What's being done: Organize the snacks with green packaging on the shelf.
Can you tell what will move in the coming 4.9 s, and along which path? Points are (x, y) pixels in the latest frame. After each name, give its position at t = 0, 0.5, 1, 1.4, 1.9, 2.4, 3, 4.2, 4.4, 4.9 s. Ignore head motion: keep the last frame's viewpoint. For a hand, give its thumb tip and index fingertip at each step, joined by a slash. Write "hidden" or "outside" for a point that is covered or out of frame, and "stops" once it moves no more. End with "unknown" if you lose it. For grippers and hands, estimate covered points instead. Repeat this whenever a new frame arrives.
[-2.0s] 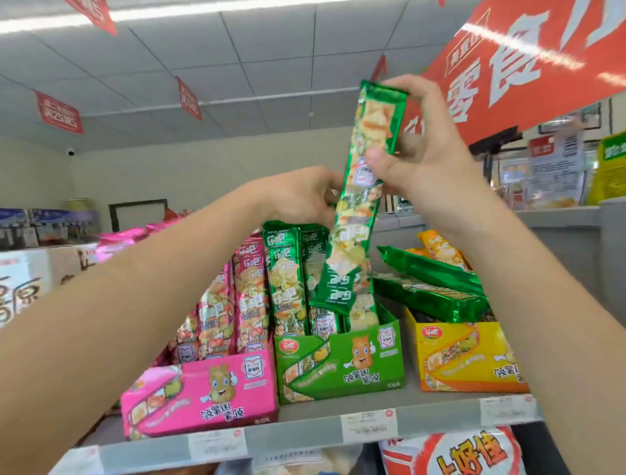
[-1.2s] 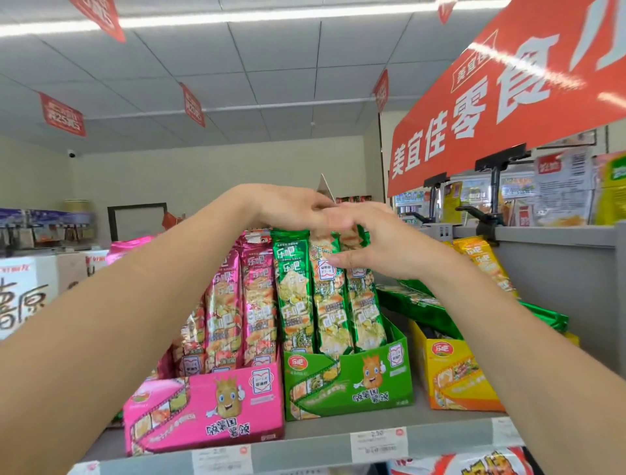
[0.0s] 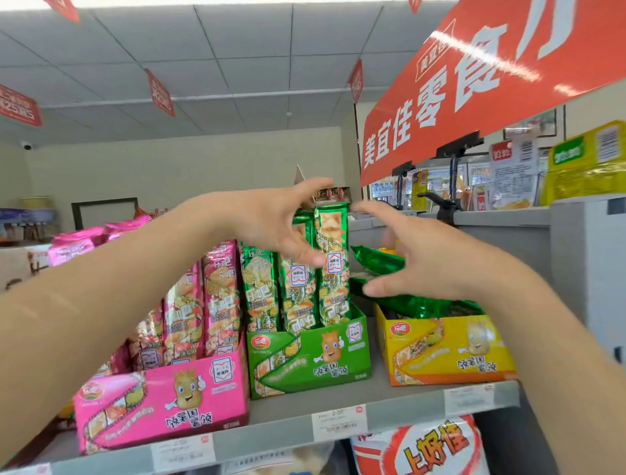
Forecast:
green snack pack: (297, 279) (315, 278) stops
green snack pack: (383, 262) (399, 257) (379, 228) (367, 234) (345, 256) (349, 269) (355, 263) (355, 263) (355, 263) hidden
green snack pack: (416, 305) (416, 305) (416, 305) (416, 305) (416, 305) (416, 305) (419, 293) (380, 45) (352, 62) (92, 157)
left hand: (328, 263)/(340, 183) (323, 268)/(322, 206) (328, 268)/(330, 204) (329, 250)/(339, 209) (330, 247)/(335, 221) (326, 251)/(336, 213) (340, 232)/(337, 195) (331, 177)/(345, 205) (314, 201)/(328, 209) (277, 246)/(283, 216)
right hand: (359, 292)/(349, 202) (403, 229)/(410, 239) (379, 150)/(390, 155) (354, 205)/(352, 163) (332, 237)/(329, 216) (341, 257)/(331, 201) (411, 307)/(406, 277) (369, 92)/(402, 60) (384, 60)/(389, 62) (250, 196)/(296, 167)

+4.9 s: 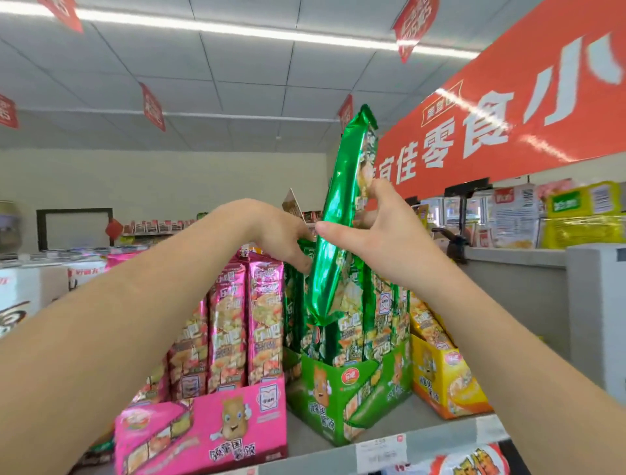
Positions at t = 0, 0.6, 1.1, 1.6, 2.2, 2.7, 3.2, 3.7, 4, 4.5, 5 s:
green snack pack: (342, 215) (354, 175) (309, 193) (294, 247) (288, 266) (290, 262) (302, 171) (379, 126) (329, 194) (324, 255) hidden
left hand: (310, 272)/(310, 243) (336, 270)/(333, 247) (297, 269)/(305, 259) (291, 236)/(313, 180) (294, 246)/(290, 208) (297, 235)/(288, 199) (309, 141)/(285, 98) (323, 261)/(326, 247) (311, 268)/(319, 245) (336, 213)/(330, 216) (334, 238)/(337, 246)
right hand: (313, 228)/(344, 201) (341, 172)/(384, 118) (295, 214)/(299, 185) (292, 263)/(283, 232) (293, 258)/(283, 230) (302, 264)/(314, 266) (279, 193)/(297, 172) (368, 135)/(372, 124) (318, 208)/(328, 184) (312, 235)/(337, 228) (326, 284)/(327, 246)

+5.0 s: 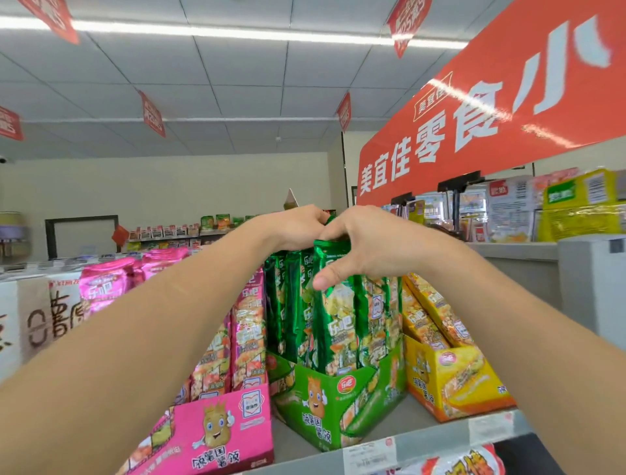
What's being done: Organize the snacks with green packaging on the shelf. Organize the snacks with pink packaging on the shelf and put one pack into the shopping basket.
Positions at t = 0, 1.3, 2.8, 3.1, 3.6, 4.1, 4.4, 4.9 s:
green display box of snacks: (337, 397) (373, 398) (379, 396) stops
pink snack pack: hidden hidden (190, 218) (186, 320) (196, 358) (199, 370) (190, 415) (284, 376)
left hand: (324, 239)/(326, 248) (323, 374)/(327, 364) (121, 132)/(126, 116) (141, 196)/(144, 183) (176, 284)/(181, 218) (135, 272)/(196, 256) (165, 300)/(172, 301) (237, 383)/(245, 358)
right hand: (309, 287)/(313, 248) (391, 314)/(412, 248) (231, 406)/(245, 349) (216, 419)/(200, 359) (171, 468)/(205, 385) outside/(187, 421) outside/(211, 422) outside/(275, 407)

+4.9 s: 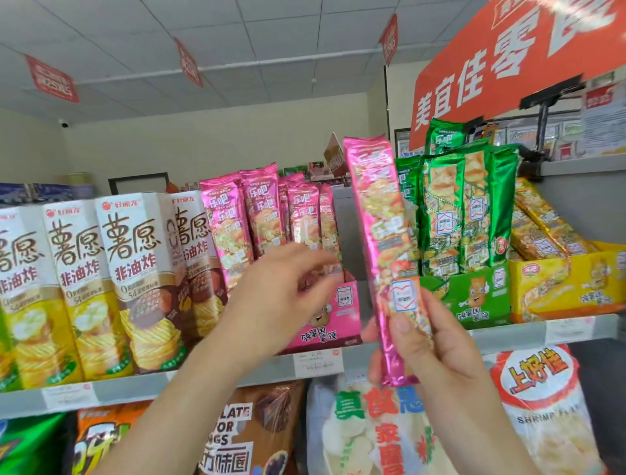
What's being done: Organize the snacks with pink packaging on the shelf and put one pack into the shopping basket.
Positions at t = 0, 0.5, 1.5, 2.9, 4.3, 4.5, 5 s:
pink display box of snacks: (323, 318) (305, 320) (281, 330) stops
pink snack pack: (389, 260) (378, 290) (400, 259) (364, 227) (425, 166) (422, 171) (428, 265)
pink snack pack: hidden (327, 241) (318, 243) (322, 227) (394, 114) (371, 176) (365, 328)
left hand: (338, 274)/(338, 259) (306, 307)/(306, 298) (315, 191)/(311, 192) (324, 176)/(339, 131) (370, 235)/(392, 160) (401, 303)/(358, 186) (434, 430)/(418, 343)
right hand: (395, 326)/(378, 287) (385, 314)/(378, 267) (399, 318)/(416, 258) (355, 264)/(370, 216) (346, 170)/(355, 151) (350, 209)/(356, 194) (399, 340)/(390, 315)

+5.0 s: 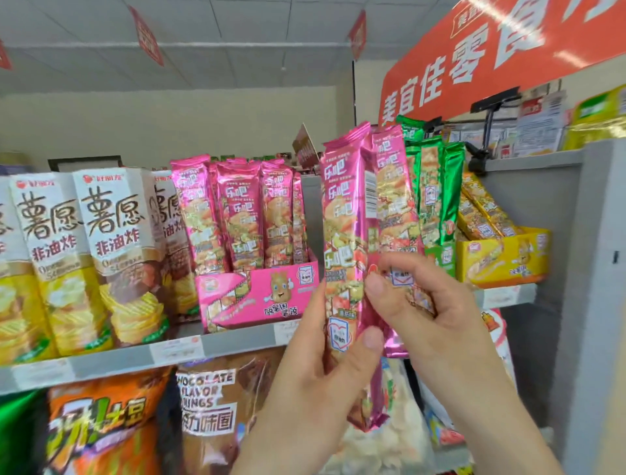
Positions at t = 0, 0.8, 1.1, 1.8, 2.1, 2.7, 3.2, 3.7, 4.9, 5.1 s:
pink snack pack: (397, 230) (574, 292) (572, 367) (593, 365) (611, 372) (472, 275) (373, 205) (381, 274) hidden hidden
pink snack pack: (350, 274) (467, 351) (482, 384) (469, 389) (472, 381) (454, 350) (424, 234) (352, 251) (348, 268) (360, 255)
pink snack pack: hidden hidden hidden hidden hidden hidden (307, 205) (289, 211) (327, 72) (313, 21)
left hand: (401, 348)/(390, 287) (552, 406)/(440, 314) (509, 373)/(467, 351) (440, 316)/(367, 287) (426, 282)/(355, 262) (450, 274)/(439, 255) (284, 158)/(268, 146) (302, 149)/(302, 150) (277, 1)/outside outside
right hand: (375, 288)/(366, 272) (554, 368)/(530, 351) outside/(550, 457) outside/(565, 439) outside/(578, 462) unknown

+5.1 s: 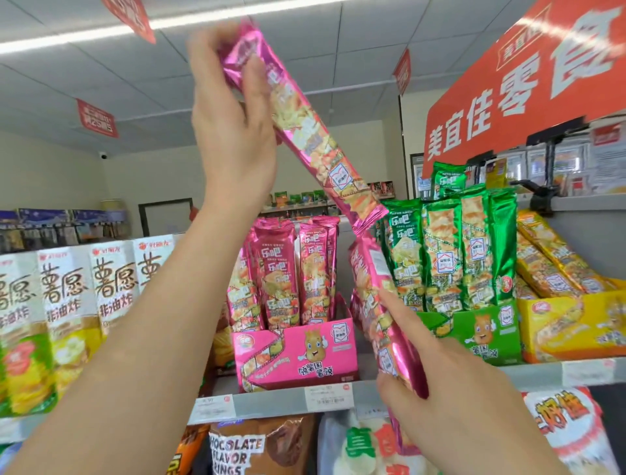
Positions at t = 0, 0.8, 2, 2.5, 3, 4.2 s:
pink snack pack: hidden hidden outside (436, 436) (414, 415) (386, 375)
pink snack pack: (388, 328) (459, 389) outside (455, 420) (389, 339) (357, 348)
pink snack pack: (305, 132) (379, 394) outside outside (334, 323) (281, 358)
left hand: (244, 56)/(236, 41) (304, 184)/(308, 164) (371, 388)/(336, 353) (415, 403)/(372, 352) (344, 332)/(328, 295) (322, 312)/(308, 278)
right hand: (363, 375)/(371, 278) (390, 262)/(352, 271) outside/(528, 461) outside/(467, 364) (369, 378)/(390, 297) (346, 393)/(361, 303)

